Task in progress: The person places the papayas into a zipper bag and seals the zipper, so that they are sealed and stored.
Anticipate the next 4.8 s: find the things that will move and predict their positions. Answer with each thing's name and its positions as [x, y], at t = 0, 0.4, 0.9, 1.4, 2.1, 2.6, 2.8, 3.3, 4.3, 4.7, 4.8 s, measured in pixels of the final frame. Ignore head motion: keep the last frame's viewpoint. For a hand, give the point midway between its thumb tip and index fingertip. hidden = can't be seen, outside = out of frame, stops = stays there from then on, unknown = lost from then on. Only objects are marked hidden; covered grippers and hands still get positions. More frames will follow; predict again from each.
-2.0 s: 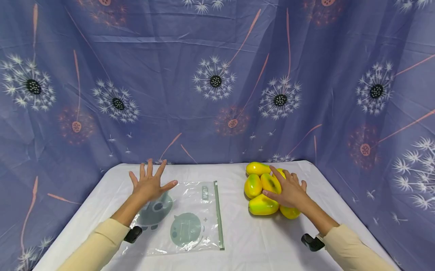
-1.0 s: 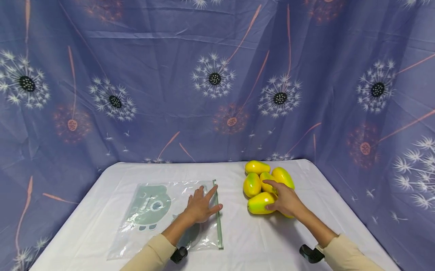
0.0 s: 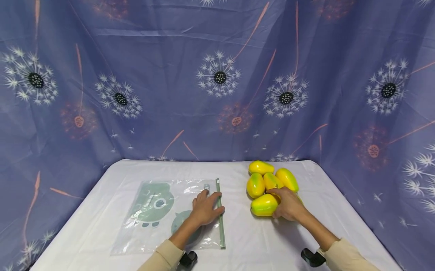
clear zipper bag with green print: [174, 215] [174, 215] [172, 214] [172, 212] [176, 209] [180, 206] stops
yellow-green papaya: [265, 205] [263, 203] [256, 200] [246, 195] [233, 184] [231, 185] [228, 188] [222, 191] [210, 200] [209, 202] [206, 203]
left hand: [222, 203] [218, 200] [214, 204] [213, 199] [212, 191] [209, 186] [209, 185] [211, 185] [209, 184] stops
right hand: [272, 207] [269, 206] [262, 204] [250, 197] [236, 181] [233, 182] [230, 185] [227, 189] [217, 200] [222, 191] [226, 188]

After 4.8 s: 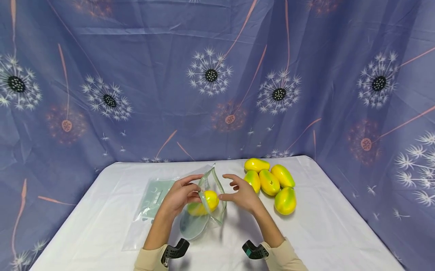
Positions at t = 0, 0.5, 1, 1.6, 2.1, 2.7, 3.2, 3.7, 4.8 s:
yellow-green papaya: [285, 201] [285, 201] [285, 201] [285, 201] [285, 202] [287, 202] [283, 189] [256, 177] [221, 182]
right hand: [221, 187] [243, 176] [271, 176] [290, 187] [288, 193] [289, 194] [287, 183] [261, 176] [224, 182]

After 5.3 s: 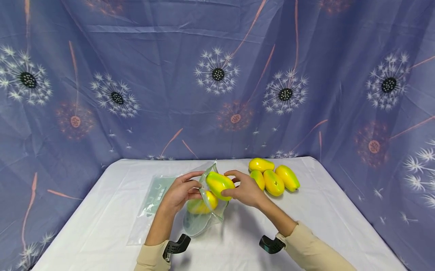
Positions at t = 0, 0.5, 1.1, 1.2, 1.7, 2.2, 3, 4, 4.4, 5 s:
yellow-green papaya: [220, 186] [217, 186] [214, 185] [213, 186] [212, 186] [210, 187] stops
right hand: [223, 185] [220, 186] [217, 184] [215, 184] [212, 186] [210, 187] [251, 172] [296, 171] [296, 178] [294, 180]

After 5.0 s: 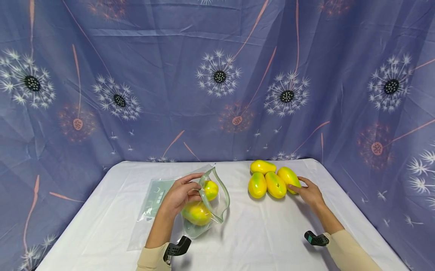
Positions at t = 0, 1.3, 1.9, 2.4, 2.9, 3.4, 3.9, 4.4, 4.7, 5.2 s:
yellow-green papaya: [289, 181] [275, 169] [245, 185] [232, 194] [225, 200] [220, 200] [216, 201] [213, 204] [211, 205] [207, 206]
right hand: [297, 182] [280, 170] [250, 185] [238, 194] [231, 198] [227, 197] [225, 198] [221, 201] [218, 203] [216, 205]

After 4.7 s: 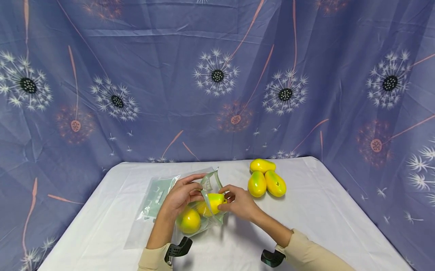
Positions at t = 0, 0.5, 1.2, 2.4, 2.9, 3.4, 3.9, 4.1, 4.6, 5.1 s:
right hand: [218, 203] [215, 205] [212, 205] [257, 173] [273, 174] [280, 182] stops

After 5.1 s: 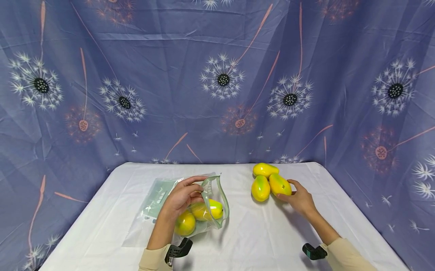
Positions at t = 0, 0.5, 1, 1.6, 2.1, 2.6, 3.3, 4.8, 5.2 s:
yellow-green papaya: [281, 187] [281, 179] [270, 175] [251, 179] [235, 190] [227, 195] [219, 193] [214, 190] [212, 190]
right hand: [285, 189] [286, 182] [274, 178] [254, 181] [239, 191] [231, 196] [222, 194] [218, 191] [217, 190]

